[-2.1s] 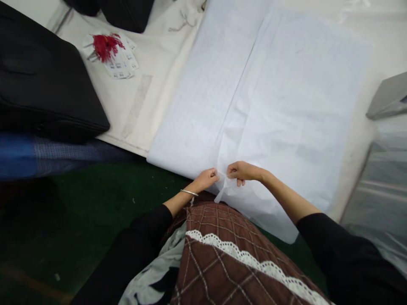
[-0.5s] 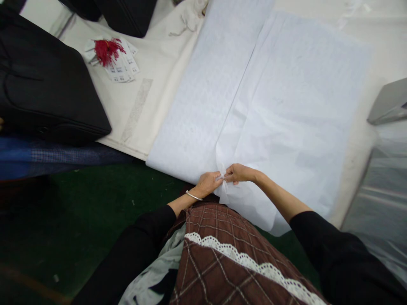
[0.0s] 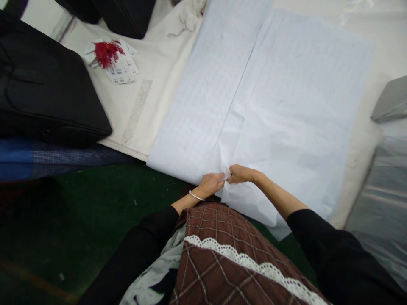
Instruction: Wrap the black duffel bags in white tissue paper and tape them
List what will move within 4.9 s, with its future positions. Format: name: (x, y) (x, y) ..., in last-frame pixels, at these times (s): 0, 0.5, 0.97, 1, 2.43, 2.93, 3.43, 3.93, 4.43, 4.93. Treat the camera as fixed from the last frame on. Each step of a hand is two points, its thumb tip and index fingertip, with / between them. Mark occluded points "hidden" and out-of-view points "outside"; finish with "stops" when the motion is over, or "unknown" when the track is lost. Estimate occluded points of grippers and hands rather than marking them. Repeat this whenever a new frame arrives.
white tissue paper sheet: (293, 123) (292, 121) (293, 122) (293, 122) (290, 161) (280, 161) (281, 159) (277, 150) (283, 147) (277, 149)
left hand: (222, 181)/(223, 182) (223, 174)/(218, 180) (222, 170)/(222, 178) (223, 170)/(223, 179) unknown
right hand: (229, 182)/(233, 183) (225, 179)/(224, 181) (224, 180)/(223, 181) (224, 179)/(223, 181) (218, 178)/(217, 178) (209, 180)/(208, 178) (202, 182)/(205, 180) (268, 157)/(270, 149) (261, 154)/(274, 146) (257, 138)/(269, 134)

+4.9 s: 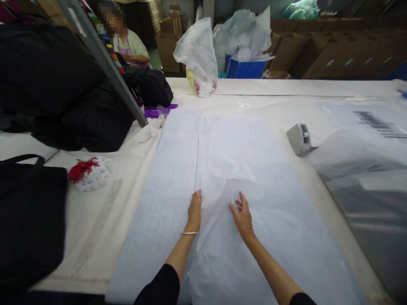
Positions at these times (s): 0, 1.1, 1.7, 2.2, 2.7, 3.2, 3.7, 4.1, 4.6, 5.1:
white tissue paper sheet: (251, 208) (230, 199) (226, 184) (225, 180) (219, 177) (212, 168) (213, 167) (216, 169) (215, 167) (224, 169)
left hand: (204, 200)/(201, 191) (177, 195)/(179, 194) (196, 189)/(193, 180) (198, 171)/(200, 172) (164, 174)/(159, 171) (196, 159)/(198, 149) (179, 144)/(174, 139) (176, 138)/(174, 141) (167, 137)/(166, 138) (180, 133)/(173, 130)
right hand: (231, 202)/(239, 193) (183, 216)/(183, 211) (221, 182)/(224, 170) (225, 163)/(225, 156) (223, 162)/(225, 154) (202, 142)/(203, 135) (218, 144)/(220, 138) (253, 143)/(265, 140) (259, 150)/(267, 152) (277, 154)/(285, 157)

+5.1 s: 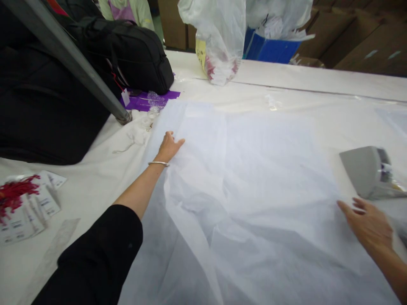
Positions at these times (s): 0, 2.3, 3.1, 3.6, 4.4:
white tissue paper sheet: (248, 212) (266, 219) (245, 216) (250, 262) outside
left hand: (182, 141)/(172, 134) outside outside outside outside
right hand: (338, 197)/(345, 199) (211, 185)/(221, 176) (211, 195)/(212, 178) outside/(203, 261) outside

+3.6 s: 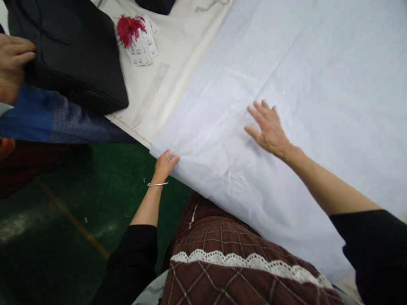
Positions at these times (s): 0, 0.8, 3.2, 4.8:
white tissue paper sheet: (286, 119) (295, 148) stops
left hand: (177, 157)/(173, 158) (196, 168)/(199, 154) (192, 175)/(203, 158) (200, 182)/(207, 161)
right hand: (245, 128)/(248, 107) (210, 177)/(208, 164) (389, 222)/(396, 222) (343, 233)/(337, 230)

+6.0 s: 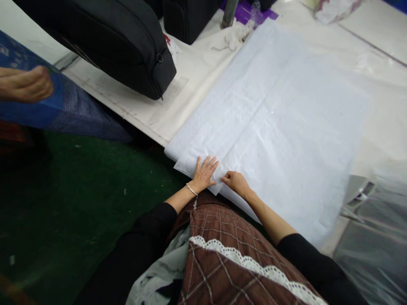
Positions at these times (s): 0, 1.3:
left hand: (216, 181)/(219, 163) (211, 172)/(216, 156)
right hand: (223, 178)/(225, 181) (218, 173)/(225, 160)

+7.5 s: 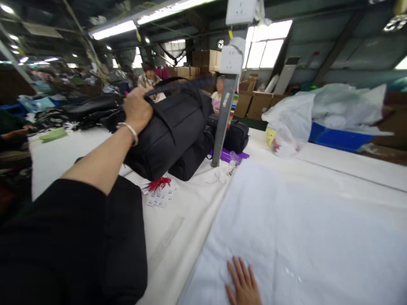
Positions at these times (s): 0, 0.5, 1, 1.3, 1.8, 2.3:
black duffel bag with stripes: (169, 127) (217, 189) outside outside outside outside
right hand: (229, 279)/(226, 261) outside/(232, 278) outside outside outside outside

